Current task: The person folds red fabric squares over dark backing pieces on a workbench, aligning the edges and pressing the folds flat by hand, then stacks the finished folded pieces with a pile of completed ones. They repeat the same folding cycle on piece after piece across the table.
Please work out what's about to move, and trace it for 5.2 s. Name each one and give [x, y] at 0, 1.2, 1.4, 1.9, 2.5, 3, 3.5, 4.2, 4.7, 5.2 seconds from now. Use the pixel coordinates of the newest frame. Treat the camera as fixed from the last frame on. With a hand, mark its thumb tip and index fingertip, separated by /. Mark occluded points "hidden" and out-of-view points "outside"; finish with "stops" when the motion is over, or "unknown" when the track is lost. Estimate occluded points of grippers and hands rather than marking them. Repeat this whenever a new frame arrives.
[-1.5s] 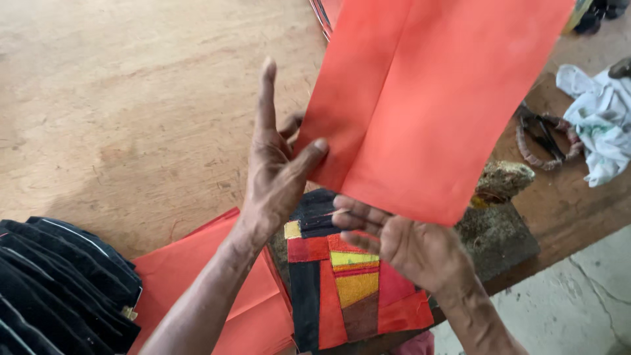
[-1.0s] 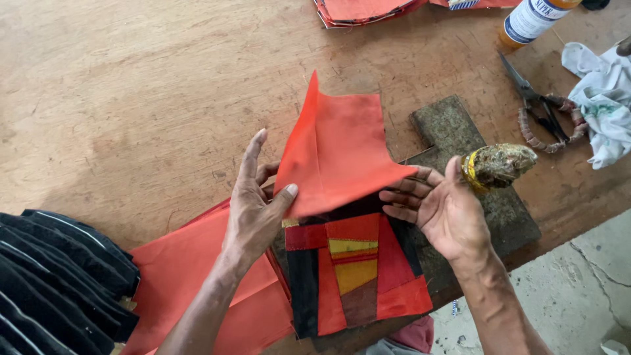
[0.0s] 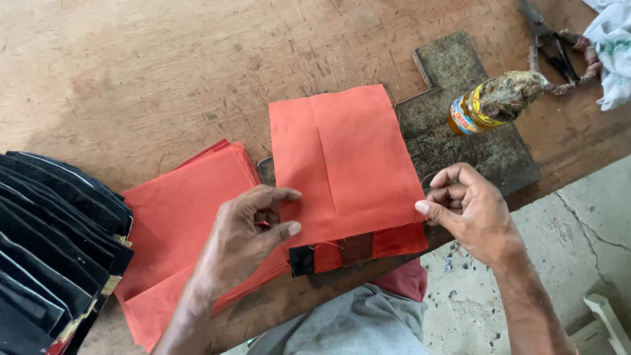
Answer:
right hand: [423, 205]/[437, 189] [420, 212]/[430, 183] stops

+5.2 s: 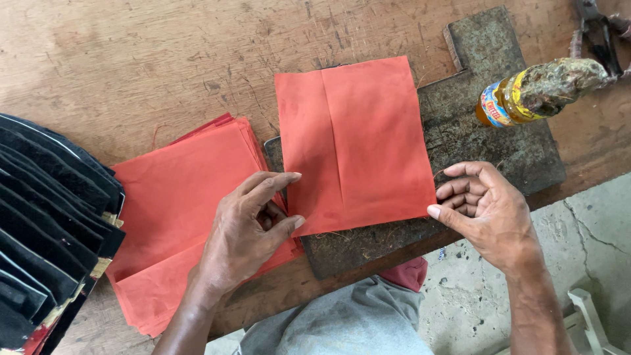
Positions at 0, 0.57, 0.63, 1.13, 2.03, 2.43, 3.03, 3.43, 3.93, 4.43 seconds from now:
red fabric square: [355, 145] [355, 145] [355, 145] [354, 146] [355, 145] [352, 145] [353, 146] [353, 146] [352, 145] [359, 180]
left hand: [298, 222]/[297, 178] [297, 224]/[297, 178] [297, 224]/[297, 178] [297, 224]/[296, 178] [297, 224]/[298, 180] [299, 222]/[301, 197] [385, 290]/[381, 255] [379, 283]/[373, 251] [372, 272]/[370, 253] [378, 286]/[369, 280]
right hand: [435, 211]/[448, 174] [435, 211]/[449, 173] [435, 211]/[448, 173] [434, 211]/[448, 174] [435, 211]/[448, 174] [433, 211]/[448, 174] [433, 213]/[446, 175] [434, 210]/[447, 174] [415, 214]/[410, 185] [405, 108]/[394, 86]

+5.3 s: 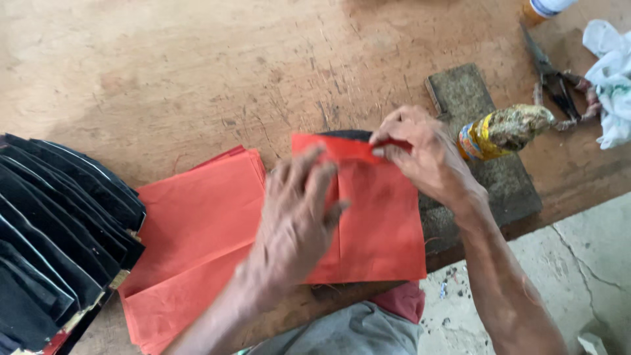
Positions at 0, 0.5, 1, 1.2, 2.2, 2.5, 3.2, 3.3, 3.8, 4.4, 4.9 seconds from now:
red fabric square: [357, 211] [367, 231] [369, 218] [370, 219] [363, 215] [365, 217] [367, 216] [371, 216] [363, 216] [358, 228] [359, 226]
multicolored patchwork panel with dark backing: [347, 135] [355, 157] hidden hidden hidden hidden hidden hidden hidden hidden hidden
left hand: [341, 211]/[333, 176] [320, 176]/[319, 166] [335, 159]/[326, 140] [343, 162]/[330, 149] [328, 146]/[317, 127] [331, 146]/[325, 125] [340, 150]/[343, 138] [341, 149]/[344, 139] [341, 157]/[342, 128] stops
right hand: [377, 154]/[377, 143] [387, 173]/[386, 153] [371, 157]/[380, 142] [368, 159]/[379, 146] [385, 140]/[387, 122] [381, 145]/[382, 133] [390, 169]/[385, 142] [391, 170]/[387, 139] [377, 155]/[380, 138] [372, 164]/[383, 146] [373, 161]/[383, 145]

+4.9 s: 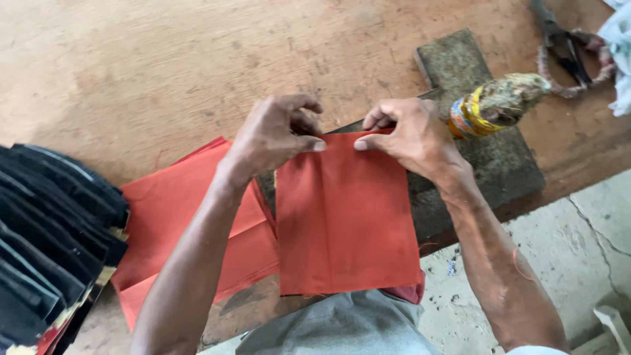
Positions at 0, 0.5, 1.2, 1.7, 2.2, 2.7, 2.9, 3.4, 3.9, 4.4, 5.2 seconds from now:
red fabric square: [345, 212] [346, 211] [344, 213] [345, 212] [346, 212] [347, 212] [346, 213] [347, 212] [344, 212] [337, 193] [337, 188]
left hand: [320, 146]/[320, 113] [317, 146]/[320, 114] [331, 146]/[319, 113] [328, 138]/[318, 114] [328, 137]/[317, 115] [328, 136]/[318, 115] [328, 136]/[317, 118] [331, 137]/[308, 114] [334, 135]/[320, 104] [329, 293]/[336, 241] [297, 282]/[285, 264]
right hand: [357, 144]/[367, 126] [356, 144]/[371, 128] [352, 148]/[371, 129] [353, 144]/[370, 128] [353, 141]/[370, 129] [353, 140]/[369, 128] [349, 141]/[368, 127] [345, 140]/[369, 126] [363, 130]/[380, 99] [385, 284]/[367, 263] [372, 283]/[357, 264]

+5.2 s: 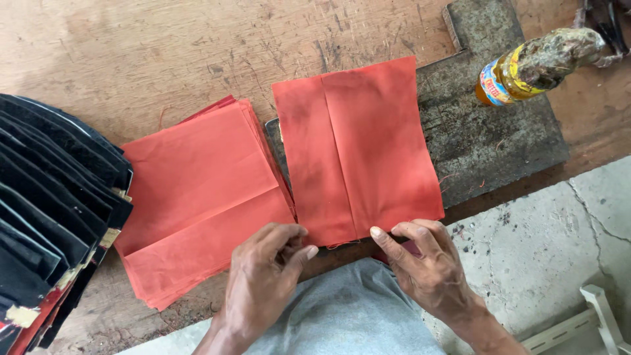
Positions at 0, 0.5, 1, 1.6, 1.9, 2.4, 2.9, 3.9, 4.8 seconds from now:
red fabric square: [357, 152] [355, 153] [360, 155] [362, 161] [359, 169] [361, 173] [360, 176] [356, 177] [354, 179]
left hand: [313, 247]/[300, 229] [298, 185]/[278, 165] [302, 230]/[295, 213] [283, 223]/[303, 196] [293, 228]/[306, 211] [314, 239]/[322, 233] [315, 243]/[320, 236] [293, 246]/[306, 230] [292, 250]/[303, 232]
right hand: [387, 252]/[375, 232] [425, 182]/[432, 153] [403, 68]/[409, 58] [408, 82]/[412, 64] [409, 89]/[417, 67] [410, 87]/[421, 64] [409, 93]/[424, 60] [404, 96]/[416, 73] [404, 98]/[416, 79]

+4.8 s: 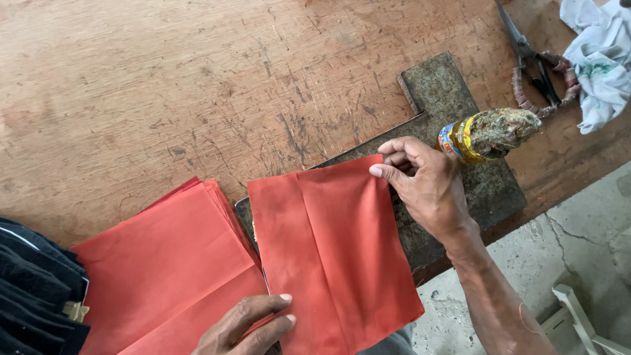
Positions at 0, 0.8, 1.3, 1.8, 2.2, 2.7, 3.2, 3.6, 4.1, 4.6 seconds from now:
red fabric square: [332, 254] [333, 250] [334, 248] [334, 248] [335, 249] [335, 247] [334, 247] [342, 239] [324, 273] [311, 270]
left hand: [276, 341]/[285, 320] [373, 244]/[352, 185] [385, 254]/[363, 193] [389, 256]/[364, 192] [385, 249]/[370, 190] [388, 251]/[376, 188] [376, 240]/[374, 176] [402, 240]/[402, 173] [393, 327]/[395, 312] [337, 340]/[365, 300]
right hand: [372, 168]/[381, 149] [379, 168]/[383, 151] [379, 162]/[382, 151] [378, 167]/[382, 152] [382, 181]/[389, 147] [395, 175]/[396, 158] [391, 194]/[399, 171] [411, 167]/[415, 159] [371, 168]/[371, 158] [375, 192]/[374, 177]

